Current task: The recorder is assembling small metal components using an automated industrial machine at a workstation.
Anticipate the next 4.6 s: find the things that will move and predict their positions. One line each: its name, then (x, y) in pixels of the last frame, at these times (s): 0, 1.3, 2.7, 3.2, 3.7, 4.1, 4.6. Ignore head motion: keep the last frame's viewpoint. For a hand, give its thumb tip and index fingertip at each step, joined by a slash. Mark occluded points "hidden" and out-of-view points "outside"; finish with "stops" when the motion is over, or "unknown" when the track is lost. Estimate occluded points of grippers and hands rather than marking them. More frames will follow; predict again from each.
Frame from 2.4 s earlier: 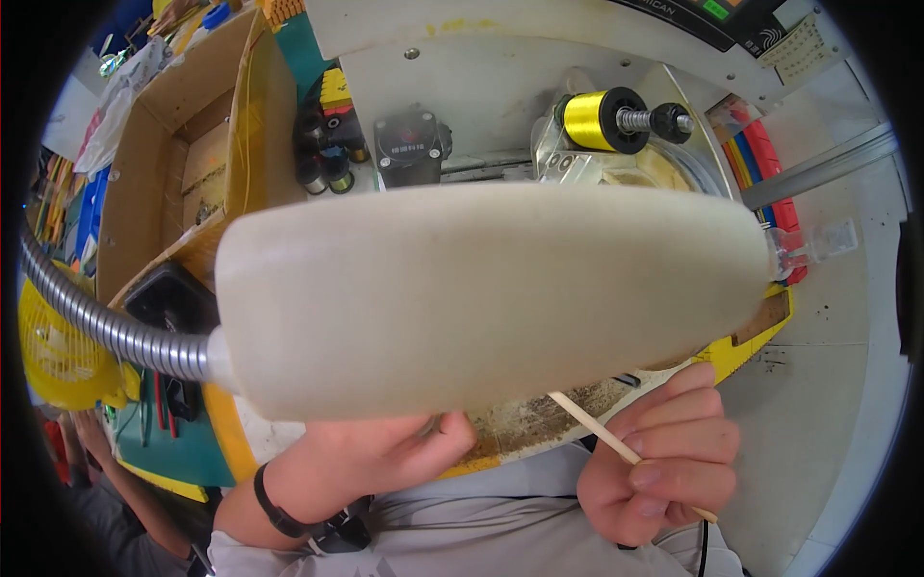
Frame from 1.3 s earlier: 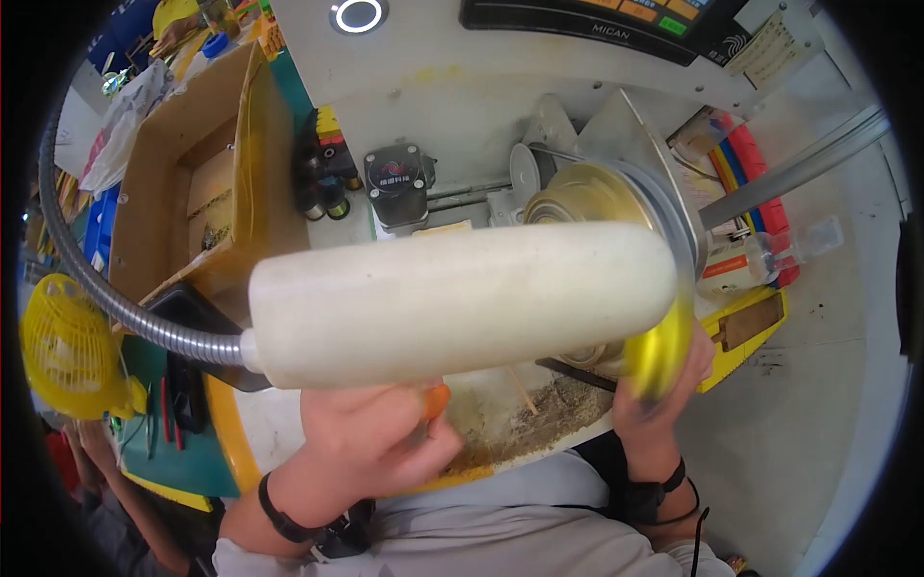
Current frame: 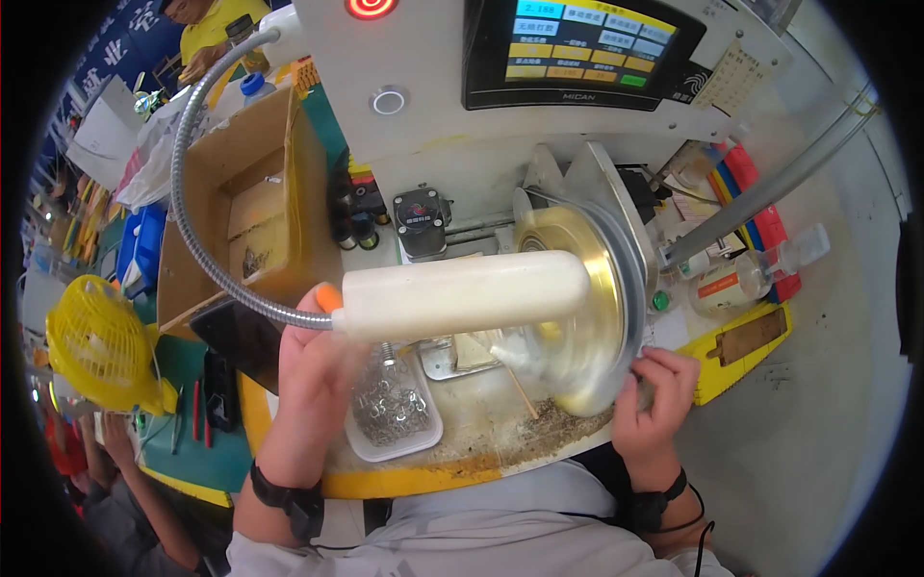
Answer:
left hand: (341, 332)/(356, 300) (329, 415)/(275, 382) (353, 382)/(297, 312) (411, 359)/(411, 331) (464, 351)/(432, 357) (441, 315)/(411, 331) (421, 347)/(417, 289)
right hand: (628, 378)/(634, 362) (579, 392)/(584, 388) (576, 411)/(574, 402) (573, 419)/(573, 385) (579, 423)/(575, 395) (576, 418)/(572, 395) (474, 446)/(460, 371)

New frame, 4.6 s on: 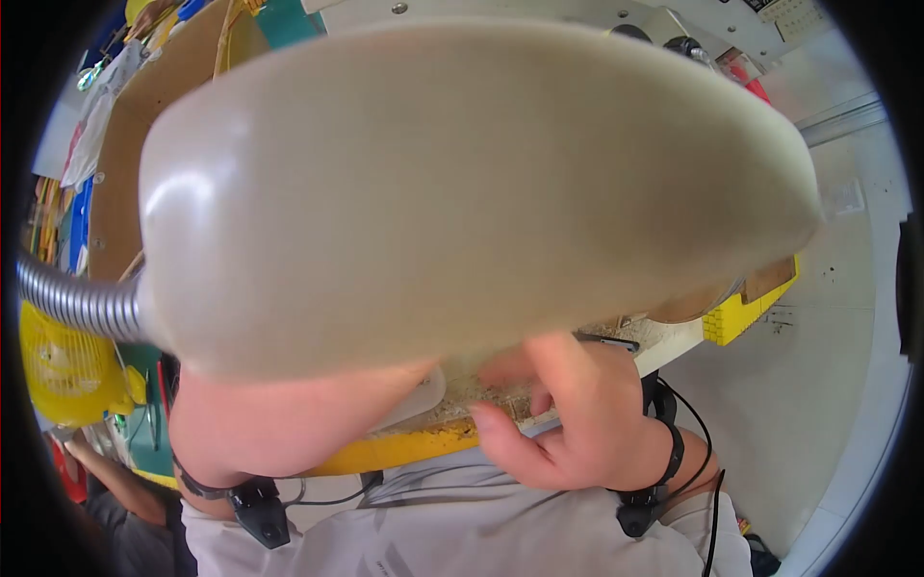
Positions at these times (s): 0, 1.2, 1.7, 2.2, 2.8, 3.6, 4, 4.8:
winding arm with yellow thread spool: (585, 63) (585, 63) (585, 63) (585, 63) (585, 63) (585, 63) (616, 74) (642, 78)
left hand: (432, 294)/(416, 196) (384, 192)/(405, 145) (443, 157)/(435, 195) (405, 260)/(379, 252) (292, 292)/(297, 300) (468, 161)/(474, 52) (689, 8)/(614, 48) (602, 42)/(623, 63)
right hand: (492, 409)/(478, 318) (519, 360)/(496, 273) (623, 339)/(633, 322) (594, 343)/(607, 334) (589, 345)/(603, 336) (584, 346)/(600, 336) (619, 331)/(635, 319) (671, 349)/(676, 336)

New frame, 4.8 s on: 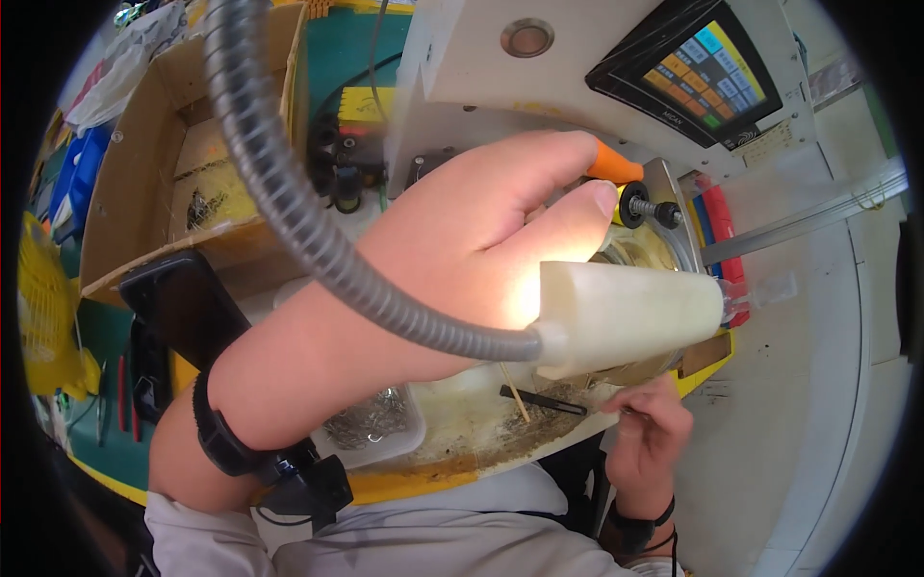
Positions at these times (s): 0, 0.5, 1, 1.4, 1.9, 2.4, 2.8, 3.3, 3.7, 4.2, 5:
winding arm with yellow thread spool: (628, 205) (623, 206) (623, 204) (618, 202) (615, 202) (613, 201) (611, 199) (613, 199) (617, 202) (591, 194) (576, 189)
left hand: (621, 196)/(619, 195) (617, 196)/(616, 184) (600, 202)/(611, 185) (592, 208)/(608, 181) (599, 214)/(614, 176) (599, 215)/(606, 171) (600, 217)/(595, 168) (601, 221)/(597, 168) (602, 228)/(599, 171) (592, 219)/(578, 161) (585, 224)/(556, 145)
right hand: (619, 408)/(623, 397) (569, 364)/(573, 337) (563, 356)/(565, 322) (564, 366)/(560, 321) (564, 350)/(560, 346) (566, 354)/(560, 345) (566, 361)/(557, 346) (566, 353)/(562, 340) (564, 411)/(579, 404) (514, 486)/(520, 457) (508, 343)/(494, 311)

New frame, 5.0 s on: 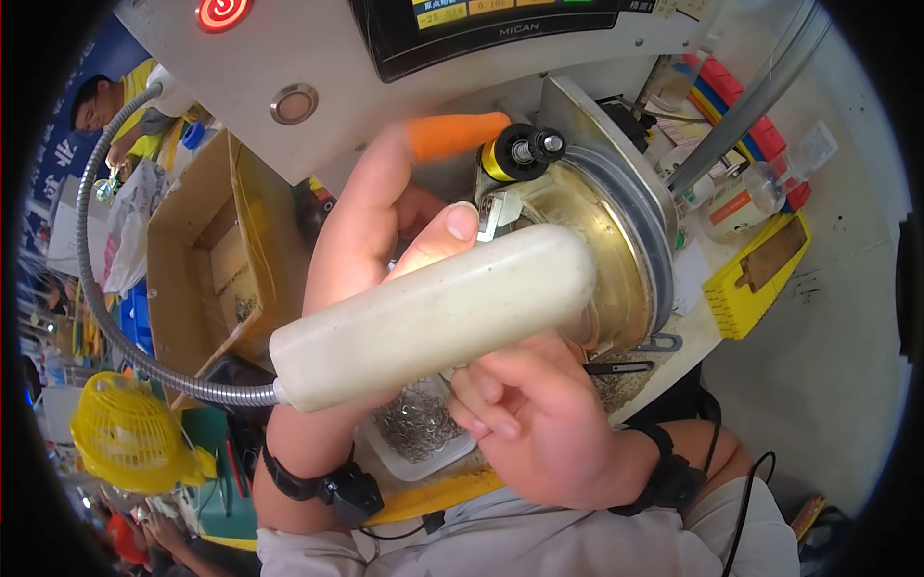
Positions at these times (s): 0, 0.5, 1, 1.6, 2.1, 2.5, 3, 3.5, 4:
winding arm with yellow thread spool: (513, 154) (519, 152) (520, 151) (520, 149) (491, 158) (490, 162) (490, 166) (489, 171) (515, 155)
right hand: (489, 342)/(469, 315) (497, 340)/(473, 305) (496, 331)/(481, 303) (506, 317)/(495, 302) (505, 311)/(489, 289) (487, 338)/(471, 322) (511, 344)/(492, 326) (521, 325)/(504, 304) (483, 323)/(466, 302)

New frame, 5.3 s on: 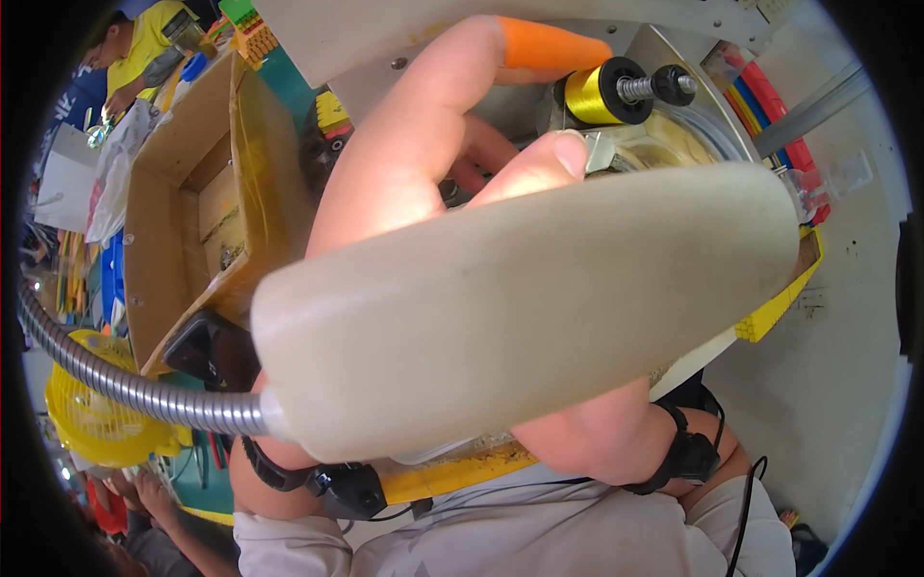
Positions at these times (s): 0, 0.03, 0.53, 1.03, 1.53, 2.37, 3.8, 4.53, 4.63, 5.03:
left hand: (611, 116)/(542, 13) (618, 141)/(552, 26) (668, 185)/(578, 39) (601, 130)/(557, 44) (557, 93)/(518, 36) (562, 103)/(511, 35) (598, 102)/(565, 27) (553, 141)/(531, 52) (559, 140)/(539, 49) (592, 145)/(542, 21)
right hand: (529, 290)/(520, 264) (541, 284)/(532, 258) (573, 281)/(557, 273) (590, 265)/(569, 282) (561, 247)/(532, 270) (568, 245)/(531, 248) (530, 309)/(504, 301) (535, 306)/(520, 263) (523, 305)/(513, 260) (547, 301)/(530, 271)

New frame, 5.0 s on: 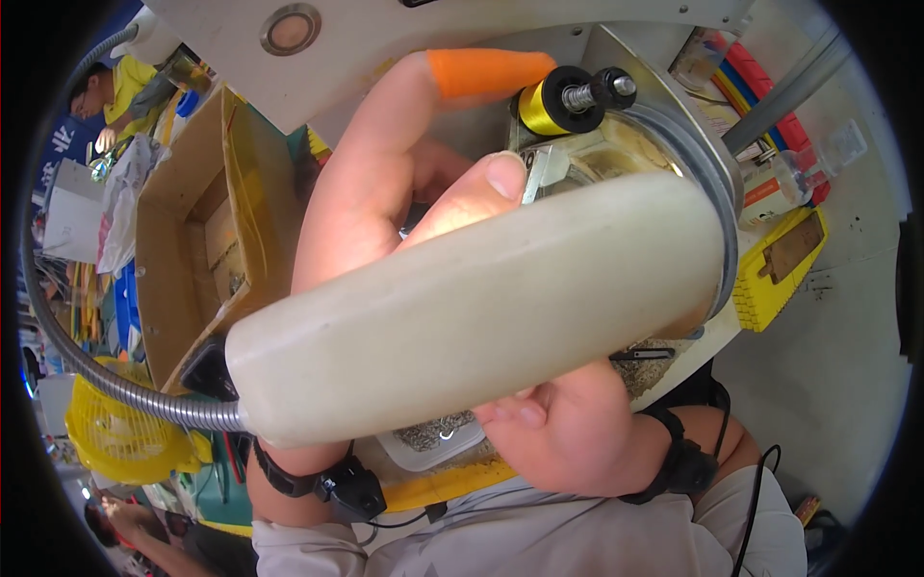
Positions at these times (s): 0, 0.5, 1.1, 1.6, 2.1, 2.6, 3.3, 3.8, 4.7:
left hand: (529, 168)/(490, 39) (537, 175)/(483, 52) (465, 168)/(459, 50) (491, 179)/(466, 46) (490, 178)/(473, 47) (501, 161)/(473, 52) (517, 158)/(476, 47) (536, 183)/(488, 32) (506, 170)/(455, 70)
right hand: (521, 315)/(505, 287) (499, 318)/(484, 296) (515, 301)/(495, 281) (510, 308)/(488, 282) (518, 309)/(500, 280) (514, 309)/(496, 282) (507, 307)/(491, 280) (502, 317)/(498, 293) (530, 287)/(517, 273)

